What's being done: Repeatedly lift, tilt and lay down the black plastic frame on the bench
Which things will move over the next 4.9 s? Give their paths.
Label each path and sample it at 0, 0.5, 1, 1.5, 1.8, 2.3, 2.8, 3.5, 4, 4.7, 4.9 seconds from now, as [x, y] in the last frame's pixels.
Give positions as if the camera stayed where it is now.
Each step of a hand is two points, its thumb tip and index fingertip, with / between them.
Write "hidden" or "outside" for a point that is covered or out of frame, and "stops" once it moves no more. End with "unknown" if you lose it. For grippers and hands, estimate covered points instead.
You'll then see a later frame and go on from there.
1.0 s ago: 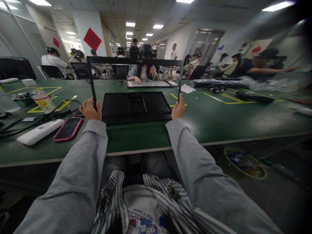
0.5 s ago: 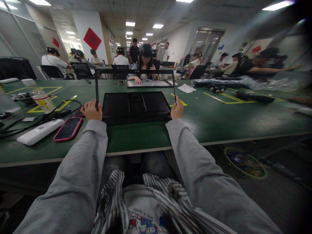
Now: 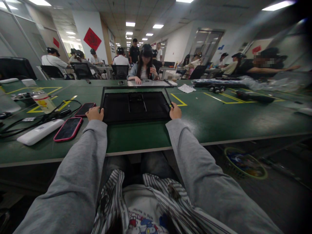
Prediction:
black plastic bezel frame: [136, 104] [136, 99] [135, 94] [136, 100] [136, 101] [136, 106] [136, 106] [136, 106] [136, 107] [143, 105] [156, 102]
black monitor back panel: [136, 107] [136, 107] [136, 107] [136, 107] [136, 107] [136, 107] [136, 107] [136, 107] [136, 107] [143, 106] [156, 102]
left hand: [103, 109]/[101, 107] [101, 106]/[99, 103] [100, 104]/[98, 101] [101, 106]/[99, 104] [102, 108]/[100, 106] [104, 111]/[102, 110] [104, 111]/[101, 110] [104, 111]/[101, 110] [104, 112]/[101, 110] [115, 111]/[112, 111] [137, 110]/[133, 109]
right hand: [172, 108]/[172, 102] [174, 105]/[176, 98] [177, 103]/[179, 94] [175, 106]/[174, 98] [174, 106]/[174, 100] [172, 110]/[171, 104] [171, 110]/[171, 104] [171, 111]/[171, 105] [171, 111]/[171, 105] [176, 106]/[178, 102] [175, 107]/[177, 102]

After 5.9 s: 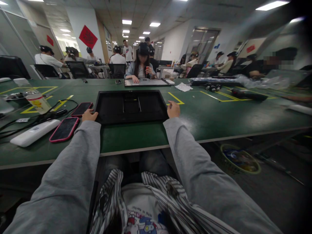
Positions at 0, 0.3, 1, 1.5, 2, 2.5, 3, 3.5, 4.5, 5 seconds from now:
black plastic bezel frame: [131, 107] [131, 107] [131, 93] [132, 101] [133, 109] [132, 109] [132, 109] [131, 102] stops
left hand: [97, 113]/[93, 110] [98, 113]/[93, 110] [91, 109]/[85, 102] [95, 111]/[91, 105] [97, 115]/[94, 112] [97, 115]/[93, 110] [120, 130]/[121, 124] [123, 116]/[124, 113] [108, 107]/[107, 104] [101, 110]/[99, 109]
right hand: [170, 106]/[168, 102] [165, 109]/[166, 104] [176, 104]/[180, 95] [173, 108]/[175, 100] [171, 113]/[170, 106] [170, 112]/[170, 107] [149, 127]/[146, 121] [145, 114]/[141, 111] [156, 103]/[156, 101] [165, 108]/[165, 102]

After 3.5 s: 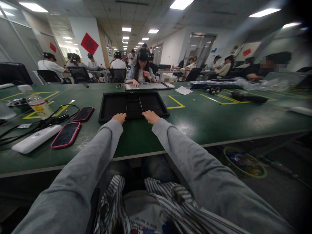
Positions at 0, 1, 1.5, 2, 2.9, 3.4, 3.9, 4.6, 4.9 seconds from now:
black plastic bezel frame: [133, 107] [133, 107] [133, 107] [133, 87] [133, 107] [133, 107] [134, 108] [134, 110] [134, 104]
left hand: [124, 120]/[126, 117] [110, 111]/[109, 109] [103, 114]/[101, 113] [96, 104]/[88, 99] [103, 114]/[101, 113] [109, 107]/[107, 103] [131, 118]/[127, 121] [131, 126]/[127, 123] [131, 117]/[127, 114]
right hand: [147, 118]/[142, 115] [157, 108]/[158, 105] [167, 111]/[167, 106] [174, 102]/[179, 93] [167, 111]/[166, 106] [164, 107]/[167, 102] [147, 113]/[147, 117] [146, 124]/[145, 120] [144, 116]/[144, 113]

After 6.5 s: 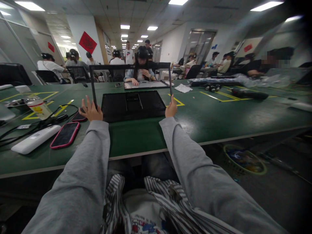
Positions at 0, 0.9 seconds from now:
black plastic bezel frame: [133, 92] [133, 105]
left hand: [100, 107]/[96, 101] [103, 113]/[102, 111]
right hand: [169, 103]/[172, 95] [166, 109]/[166, 103]

